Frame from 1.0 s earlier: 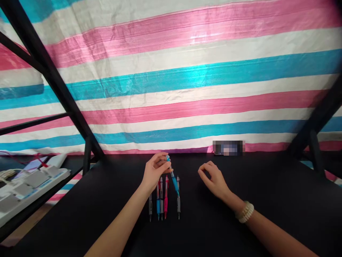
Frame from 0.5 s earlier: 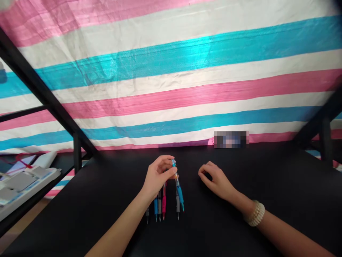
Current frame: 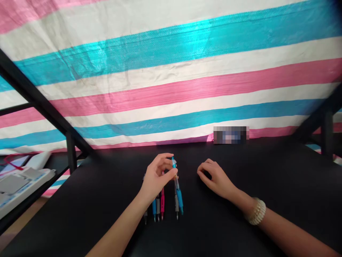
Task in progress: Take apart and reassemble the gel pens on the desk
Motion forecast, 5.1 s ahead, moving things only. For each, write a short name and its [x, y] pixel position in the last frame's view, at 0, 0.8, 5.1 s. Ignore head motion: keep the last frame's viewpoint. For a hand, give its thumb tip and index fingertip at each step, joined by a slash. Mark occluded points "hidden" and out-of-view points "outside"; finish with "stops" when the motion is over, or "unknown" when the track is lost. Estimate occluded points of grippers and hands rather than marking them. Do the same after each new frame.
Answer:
blue gel pen: [178, 187] [180, 196] [209, 229]
left hand: [179, 169]/[174, 159] [180, 179]/[183, 171] unknown
right hand: [199, 172]/[200, 177] [199, 172]/[200, 178] [198, 170]/[197, 166]

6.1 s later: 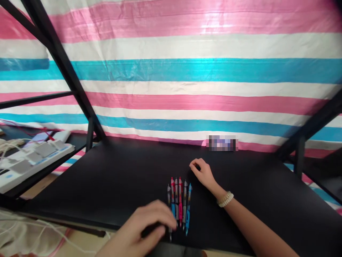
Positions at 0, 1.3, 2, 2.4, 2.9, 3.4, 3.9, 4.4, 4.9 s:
gray gel pen: [169, 207] [182, 171] [181, 175] [181, 179] [180, 181] [177, 178] [179, 177] [178, 174] [175, 173]
right hand: [188, 164]/[188, 162] [191, 171]/[191, 184] [194, 171]/[199, 188] [195, 176]/[197, 190] [196, 174]/[199, 192] [193, 176]/[196, 188] [196, 172]/[197, 189] [202, 178]/[207, 179] [207, 179]/[211, 180]

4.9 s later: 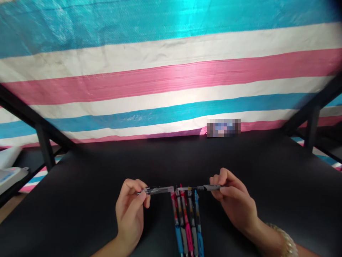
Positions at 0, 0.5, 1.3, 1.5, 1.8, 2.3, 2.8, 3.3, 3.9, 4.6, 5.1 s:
gray gel pen: [172, 190] [179, 193] [177, 194] [176, 195] [176, 193] [177, 195] [178, 199] [177, 204] [171, 199] [133, 189] [141, 204]
left hand: [146, 189]/[140, 196] [150, 191]/[147, 198] [152, 194]/[149, 200] [152, 194]/[149, 199] [152, 194]/[149, 200] [151, 195]/[149, 200] [151, 199]/[150, 203] [150, 207]/[151, 210] [156, 192]/[146, 188] [126, 176]/[116, 166] [138, 182]/[135, 175]
right hand: [219, 190]/[226, 190] [212, 193]/[219, 193] [205, 192]/[200, 193] [204, 196]/[199, 194] [202, 191]/[201, 195] [203, 193]/[203, 200] [203, 191]/[212, 214] [202, 193]/[219, 221] [193, 214]/[197, 223] [198, 207]/[192, 207] [198, 200]/[194, 205]

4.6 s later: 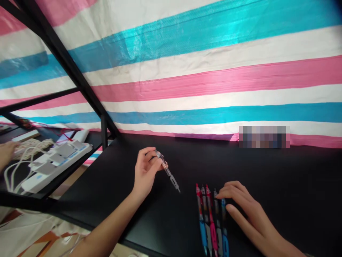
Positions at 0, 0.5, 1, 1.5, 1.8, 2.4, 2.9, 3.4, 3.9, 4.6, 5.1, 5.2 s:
gray gel pen: [168, 171] [172, 186] [173, 187] [174, 187] [173, 184] [172, 186] [173, 184] [172, 182] [173, 183] [173, 182] [169, 185] [166, 185]
left hand: [164, 159]/[155, 151] [171, 167]/[167, 161] [173, 168]/[169, 161] [174, 169]/[169, 163] [172, 167]/[166, 158] [172, 168]/[167, 161] [171, 166]/[166, 160] [170, 165]/[164, 157] [170, 166]/[161, 157] [171, 166]/[161, 158] [171, 169]/[168, 161] [168, 170]/[167, 162]

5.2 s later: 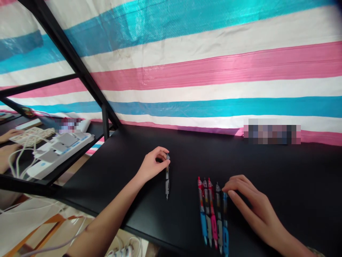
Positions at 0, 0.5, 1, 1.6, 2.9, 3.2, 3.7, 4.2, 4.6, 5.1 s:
red gel pen with blue grip: [203, 211] [203, 211] [202, 209] [205, 204] [209, 193] [208, 195] [206, 194] [206, 192] [206, 191] [205, 188]
left hand: [170, 162]/[169, 155] [162, 161]/[165, 156] [203, 207]/[208, 213] [196, 197]/[209, 203] [187, 188]/[190, 190] [184, 190]/[187, 191] [184, 191]/[184, 192] [181, 188]/[181, 191] [182, 188]/[181, 191] [179, 184]/[179, 187]
right hand: [229, 193]/[224, 196] [229, 193]/[224, 197] [229, 190]/[225, 195] [232, 208]/[222, 206] [234, 194]/[243, 209] [239, 202]/[236, 211] [238, 195]/[245, 215] [238, 196]/[244, 205] [237, 191]/[241, 208] [237, 193]/[243, 198]

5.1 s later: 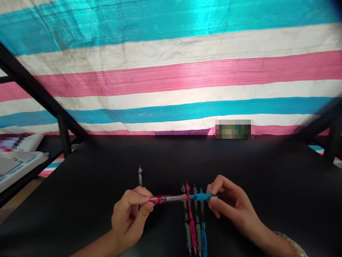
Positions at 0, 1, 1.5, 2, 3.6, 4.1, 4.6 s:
red gel pen with blue grip: [181, 198] [180, 198] [169, 191] [173, 195] hidden [181, 232] [177, 232]
left hand: [150, 202]/[150, 206] [146, 203]/[148, 206] [138, 196]/[137, 200] [141, 198]/[142, 204] unknown
right hand: [209, 197]/[215, 201] [216, 195]/[218, 197] [231, 185]/[231, 189] [233, 188]/[232, 192] unknown

